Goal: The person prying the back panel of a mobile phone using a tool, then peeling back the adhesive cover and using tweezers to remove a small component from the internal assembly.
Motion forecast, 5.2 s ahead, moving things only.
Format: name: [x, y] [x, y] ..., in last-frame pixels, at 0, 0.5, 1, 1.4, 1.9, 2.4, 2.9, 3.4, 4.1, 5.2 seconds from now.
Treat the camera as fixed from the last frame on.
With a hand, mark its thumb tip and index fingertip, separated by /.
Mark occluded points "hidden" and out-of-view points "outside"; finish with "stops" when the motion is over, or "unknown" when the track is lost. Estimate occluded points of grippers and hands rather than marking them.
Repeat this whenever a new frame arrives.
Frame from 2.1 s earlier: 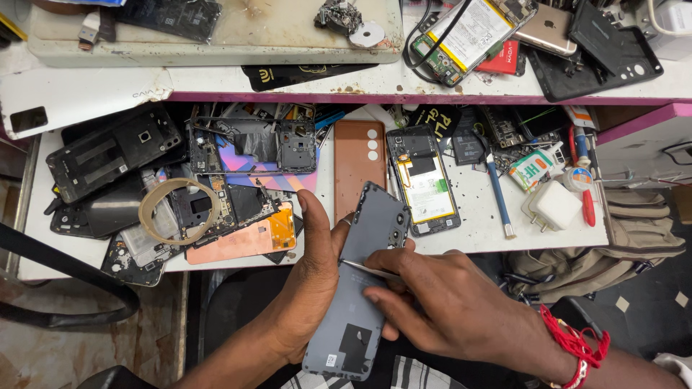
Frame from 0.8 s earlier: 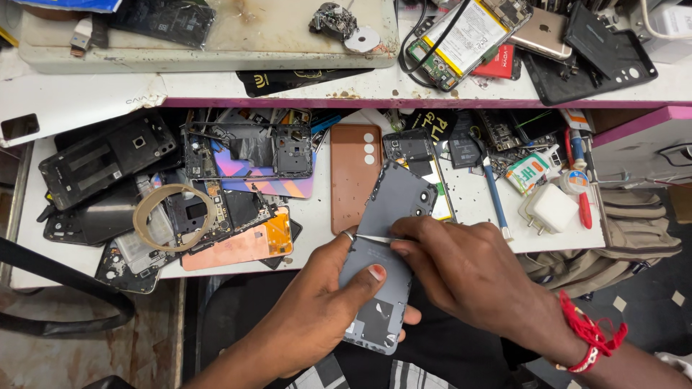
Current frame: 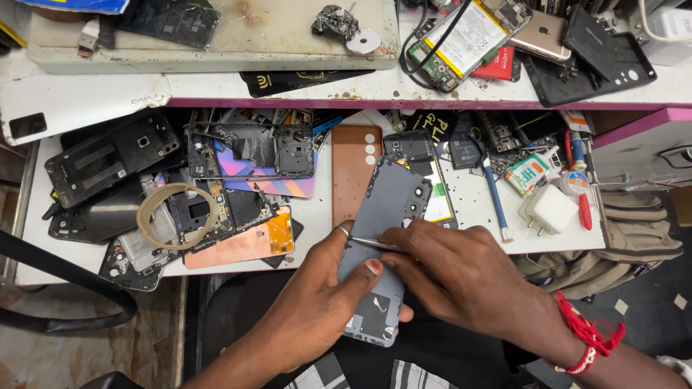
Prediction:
grey phone back panel: [383, 252] [384, 251] [386, 252] [386, 255] [379, 243] [358, 235] [359, 240] [361, 244] [369, 251] [373, 255]
metal tweezers: [383, 246] [384, 240] [384, 244] [383, 237] [391, 226] hidden hidden hidden [481, 141] [486, 148]
left hand: [377, 260]/[389, 234] [379, 258]/[380, 232] [385, 259]/[386, 235] [381, 264]/[379, 241] [378, 251]/[379, 239] [357, 244]/[359, 228] [358, 245]/[360, 232] [360, 249]/[364, 234] [367, 253]/[369, 238] [374, 257]/[372, 245]
right hand: [392, 265]/[388, 241] [392, 264]/[393, 237] [396, 259]/[394, 244] [408, 256]/[393, 230] [405, 240]/[392, 222] [444, 202]/[442, 201] [490, 145]/[500, 143] [486, 140]/[487, 140] [487, 143]/[495, 143] [496, 172]/[493, 167]

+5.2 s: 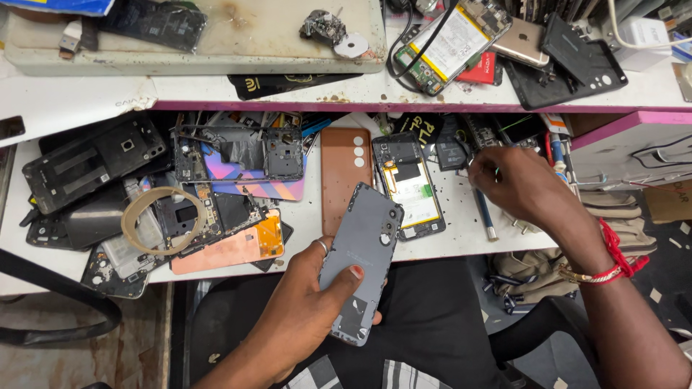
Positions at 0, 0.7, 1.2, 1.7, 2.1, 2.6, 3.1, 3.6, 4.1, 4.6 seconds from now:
grey phone back panel: [360, 263] [360, 256] [367, 252] [365, 247] [368, 249] [363, 245] [362, 248] [365, 248] [365, 248] [364, 254]
metal tweezers: [467, 155] [425, 209] [364, 241] [382, 239] [380, 242] [374, 235] [371, 240] [380, 236] [363, 232] [375, 233]
left hand: [361, 265]/[359, 252] [361, 258]/[355, 242] [365, 262]/[368, 249] [365, 257]/[372, 244] [367, 258]/[371, 253] [371, 255]/[375, 257] [367, 257]/[374, 257] [365, 261]/[371, 256] [365, 258]/[372, 254] [364, 265]/[374, 256]
right hand: [477, 178]/[475, 173] [429, 216]/[413, 205] [397, 264]/[361, 236] [391, 259]/[363, 230] [403, 265]/[361, 235] [397, 250]/[365, 228] [408, 255]/[361, 234] [410, 260]/[362, 231] [398, 245]/[373, 225] [413, 247]/[367, 228]

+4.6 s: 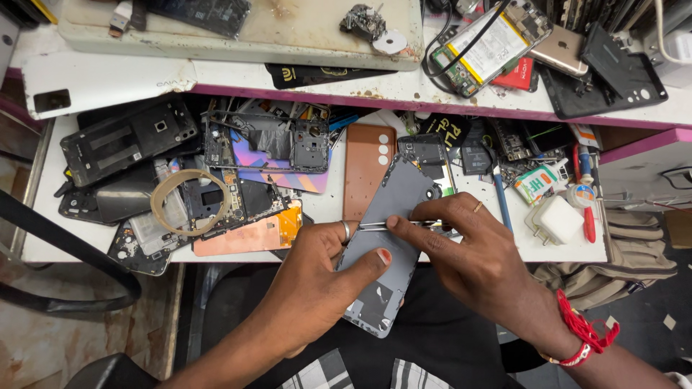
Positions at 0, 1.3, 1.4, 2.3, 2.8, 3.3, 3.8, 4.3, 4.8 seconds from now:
grey phone back panel: [388, 245] [386, 250] [386, 250] [390, 251] [389, 256] [392, 252] [392, 246] [397, 228] [397, 232]
metal tweezers: [400, 225] [397, 229] [399, 230] [404, 235] [405, 236] [394, 248] [395, 253] [396, 236] [384, 249]
left hand: [388, 256]/[397, 249] [390, 257]/[403, 254] [391, 256]/[404, 253] [394, 262]/[397, 273] [396, 266]/[398, 270] [393, 267]/[404, 261] [395, 265]/[401, 253] [398, 265]/[395, 275] [394, 267]/[394, 275]
right hand: [436, 243]/[395, 219] [427, 246]/[389, 221] [425, 245]/[391, 222] [435, 257]/[390, 229] [422, 256]/[391, 228] [405, 265]/[407, 249] [409, 258]/[405, 242] [413, 252]/[406, 230] [419, 270]/[392, 240]

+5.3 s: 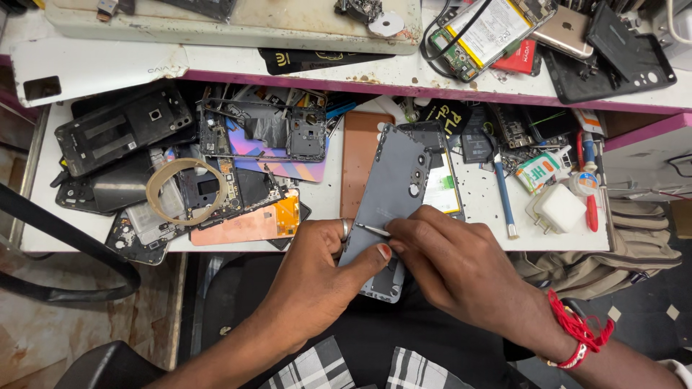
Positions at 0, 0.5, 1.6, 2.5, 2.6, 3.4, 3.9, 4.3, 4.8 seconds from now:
metal tweezers: [385, 233] [379, 238] [388, 229] [392, 222] [397, 226] [379, 238] [385, 241] [386, 236] [382, 235]
left hand: [388, 251]/[388, 261] [393, 252]/[394, 267] [386, 248]/[395, 245] [387, 251]/[400, 245] [390, 250]/[400, 247] [387, 253]/[393, 251] [384, 255]/[395, 249] [384, 257]/[392, 253] [379, 256]/[381, 260]
right hand: [400, 248]/[393, 229] [411, 258]/[385, 229] [416, 248]/[389, 223] [405, 243]/[405, 222] [403, 240]/[402, 221] [413, 259]/[387, 229] [398, 257]/[394, 236] [395, 245]/[397, 224] [412, 248]/[389, 224]

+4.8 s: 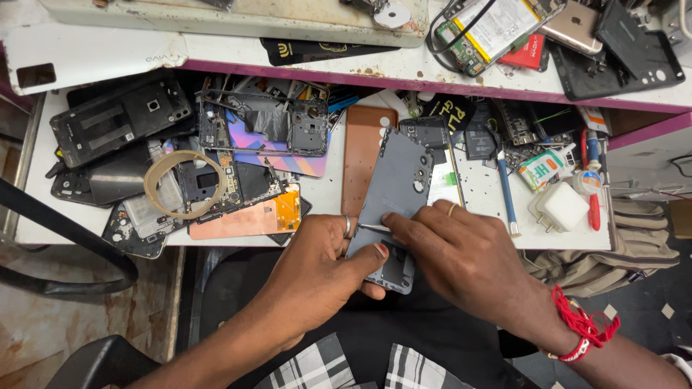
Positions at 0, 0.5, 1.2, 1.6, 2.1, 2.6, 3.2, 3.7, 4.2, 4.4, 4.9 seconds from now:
metal tweezers: [385, 230] [390, 226] [385, 225] [395, 232] [390, 236] [388, 231] [388, 232] [394, 237] [391, 237] [394, 239] [396, 244]
left hand: [383, 252]/[384, 255] [390, 251]/[397, 244] [391, 245]/[399, 250] [389, 249]/[401, 248] [390, 250]/[403, 243] [386, 246]/[397, 243] [388, 244]/[396, 245] [386, 249]/[397, 248] [388, 252]/[398, 244] [391, 255]/[402, 255] [389, 255]/[401, 257]
right hand: [415, 244]/[393, 219] [416, 240]/[399, 217] [422, 236]/[393, 209] [402, 245]/[408, 228] [399, 247]/[400, 229] [400, 239]/[398, 218] [402, 244]/[395, 225] [410, 253]/[402, 235] [407, 239]/[410, 230] [404, 253]/[407, 237] [401, 264]/[401, 238]

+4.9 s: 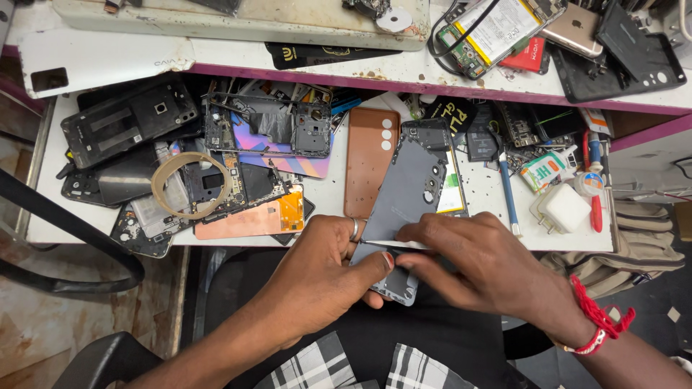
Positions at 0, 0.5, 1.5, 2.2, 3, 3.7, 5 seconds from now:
metal tweezers: [400, 244] [394, 245] [394, 243] [396, 243] [403, 214] [398, 219] [399, 228]
left hand: [393, 255]/[405, 258] [389, 260]/[395, 270] [391, 254]/[400, 258] [390, 253]/[397, 260] [395, 265]/[399, 228] [394, 262]/[401, 237] [392, 246]/[401, 247]
right hand: [405, 264]/[405, 239] [406, 251]/[408, 236] [406, 261]/[405, 244] [404, 258]/[407, 239] [424, 228]/[418, 209] [415, 232]/[412, 222] [423, 249]/[418, 234]

